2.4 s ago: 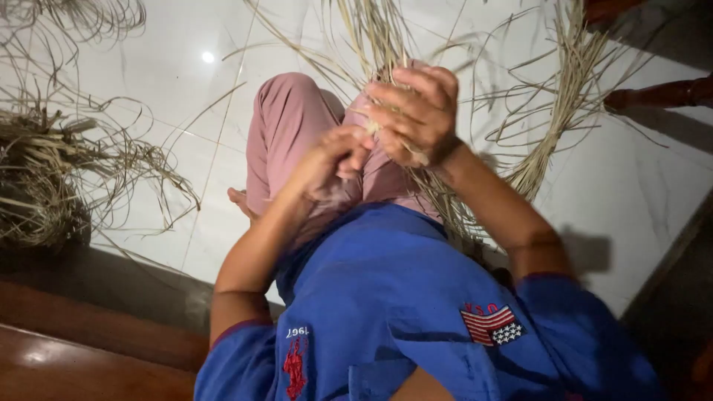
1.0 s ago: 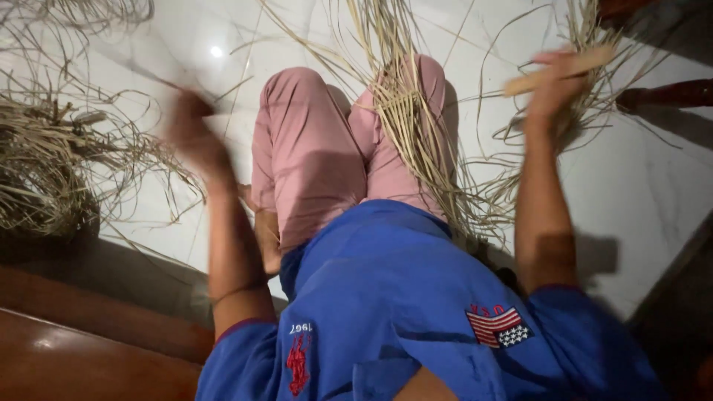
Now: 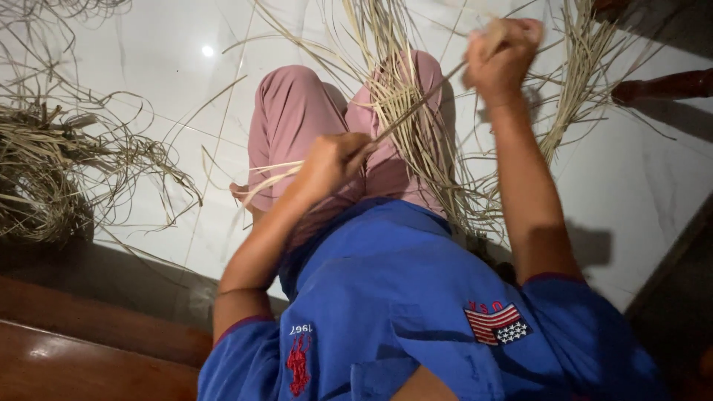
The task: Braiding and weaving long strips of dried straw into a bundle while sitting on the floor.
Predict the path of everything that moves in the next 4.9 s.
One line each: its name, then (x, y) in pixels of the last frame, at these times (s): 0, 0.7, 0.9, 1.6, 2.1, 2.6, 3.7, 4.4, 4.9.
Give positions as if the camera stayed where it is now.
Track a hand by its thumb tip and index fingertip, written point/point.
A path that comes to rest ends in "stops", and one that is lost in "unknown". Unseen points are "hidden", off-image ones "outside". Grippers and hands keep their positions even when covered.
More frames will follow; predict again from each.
flat wooden scraper: (494, 39) hidden hidden (497, 40) (496, 93) (463, 110) (431, 112) (463, 56) (479, 63)
small bunch of long straw strips: (390, 128) (275, 164) (361, 155) (425, 83) (374, 109) (424, 105) (393, 118) (402, 108) (398, 115)
left hand: (371, 143)/(370, 150) (272, 166)/(280, 163) (330, 147)/(326, 156) (421, 128)/(430, 121) (170, 121)/(166, 100) (417, 110)/(419, 125) (411, 120)/(404, 132) (410, 111)/(397, 125) (315, 145)/(315, 142)
right hand: (482, 33)/(479, 41) (630, 22)/(616, 7) (396, 121)/(389, 107) (471, 19)/(472, 15) (503, 67)/(489, 61) (460, 90)/(448, 83) (414, 92)/(430, 116) (453, 36)/(467, 58) (600, 53)/(606, 76)

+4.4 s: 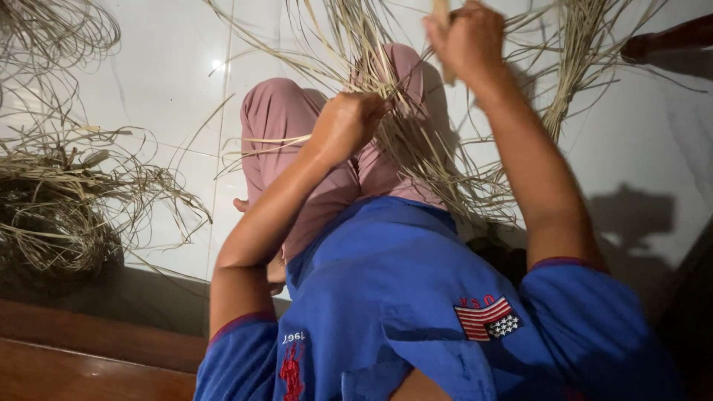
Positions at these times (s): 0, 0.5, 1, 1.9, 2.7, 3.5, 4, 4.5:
flat wooden scraper: (444, 39) (459, 44) (478, 51) (469, 49) hidden (374, 59) (484, 60) (507, 31)
small bunch of long straw strips: (384, 102) (384, 110) (330, 121) (371, 102) (336, 73) (352, 99) (346, 101) hidden
left hand: (387, 105)/(376, 121) (294, 153)/(295, 151) (334, 119)/(330, 116) (320, 136)/(323, 135) (302, 119)/(299, 127) (353, 114)/(347, 129) (217, 167)/(231, 169) (251, 93)/(270, 86)
right hand: (430, 20)/(449, 40) (601, 8)/(612, 32) (479, 86)/(444, 6) outside/(461, 17) unknown

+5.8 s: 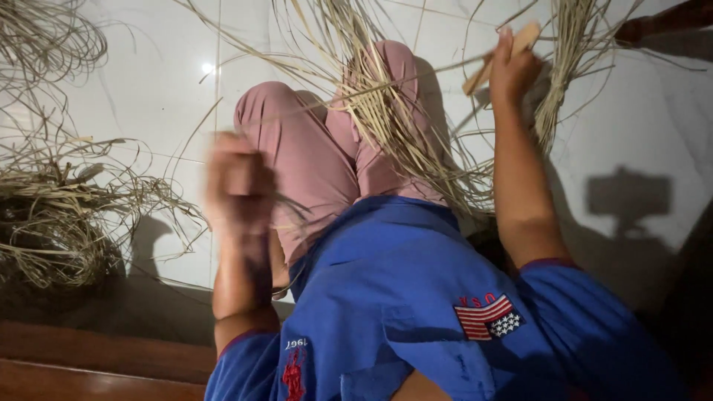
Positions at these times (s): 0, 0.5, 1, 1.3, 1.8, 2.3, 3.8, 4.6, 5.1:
flat wooden scraper: (501, 58) (455, 116) (451, 119) stops
small bunch of long straw strips: (345, 95) (348, 121) (353, 161) (387, 168) hidden hidden hidden hidden hidden
partly woven straw bundle: (373, 98) (373, 98) (373, 98) (373, 98) (373, 98) (373, 98) (373, 98) (384, 139) (363, 83)
single long straw strip: hidden hidden hidden hidden hidden hidden hidden (367, 174) (342, 171)
left hand: (228, 153)/(239, 150) (241, 143)/(256, 129) (345, 172)/(347, 165) (384, 178)/(384, 170) (303, 143)/(292, 118) (331, 151)/(333, 144) (315, 140)/(317, 132) (363, 189)/(364, 179) (329, 170)/(327, 160)
right hand: (505, 30)/(495, 53) (452, 96)/(471, 101) (378, 158)/(375, 158) (403, 180)/(409, 190) unknown

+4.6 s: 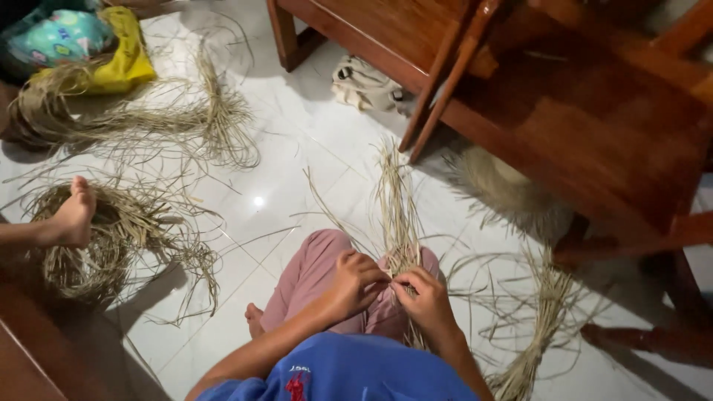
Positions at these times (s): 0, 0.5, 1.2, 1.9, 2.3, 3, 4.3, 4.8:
partly woven straw bundle: (403, 258) (399, 213) (399, 213) (399, 213) (399, 213) (399, 213) (405, 215) (400, 219)
single long straw strip: (390, 278) (375, 268) (351, 187) (348, 298) (390, 215) (368, 210) (353, 228) (343, 230)
left hand: (381, 289)/(386, 281) (364, 263)/(366, 255) (209, 185)/(209, 183) (345, 197)/(357, 195) (392, 208)/(393, 206) (309, 195)/(306, 183) (385, 217)/(385, 221) (386, 219)/(388, 223)
right hand: (394, 287)/(396, 283) (388, 275)/(385, 272) (554, 192)/(550, 191) (478, 175)/(482, 174) (409, 191)/(413, 190) (426, 200)/(429, 196) (425, 219)/(425, 216) (416, 215)/(396, 209)

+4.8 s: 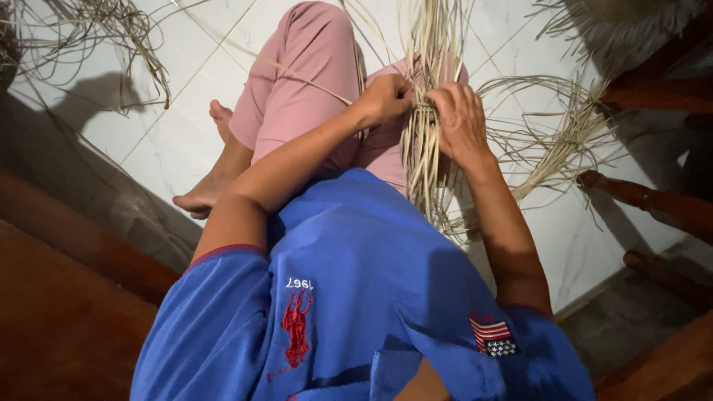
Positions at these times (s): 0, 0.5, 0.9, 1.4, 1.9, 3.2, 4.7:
partly woven straw bundle: (424, 107) (430, 116) (432, 114) (430, 117) (433, 115) (433, 115) (428, 127)
single long straw strip: (345, 99) (347, 94) (350, 99) (348, 104) (351, 97) (358, 93) hidden
left hand: (406, 102)/(407, 107) (409, 107)/(408, 109) (407, 107)/(412, 107) (412, 109)/(414, 113) (414, 108)/(417, 109) (414, 112)/(423, 107) (412, 121)/(411, 121)
right hand: (448, 109)/(429, 93) (431, 86)/(431, 88) (422, 107)/(426, 113) (427, 106)/(426, 111) (423, 101)/(428, 98) (430, 98)/(435, 90) (464, 131)/(469, 132)

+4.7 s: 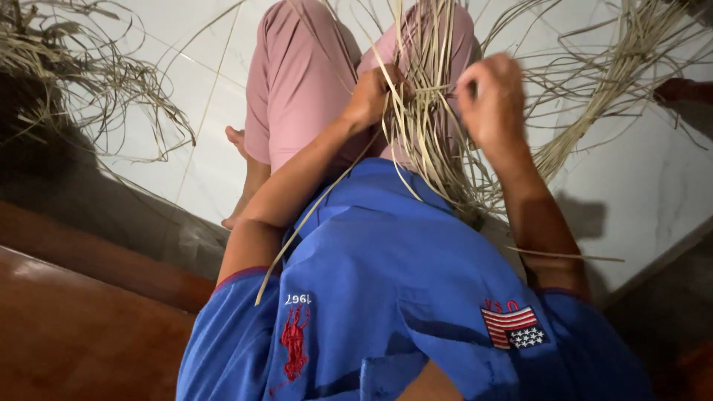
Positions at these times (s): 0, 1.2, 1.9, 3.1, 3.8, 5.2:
partly woven straw bundle: (429, 92) (419, 102) (420, 101) (427, 101) (424, 111) (424, 116)
left hand: (408, 92)/(407, 93) (399, 102)/(404, 94) (410, 99)/(410, 93) (416, 108)/(421, 98) (405, 114)/(418, 107) (398, 119)/(412, 113)
right hand: (465, 86)/(468, 86) (419, 89)/(417, 93) (422, 89)/(423, 89) (430, 100)/(432, 90) (435, 112)/(444, 117) (426, 117)/(426, 124)

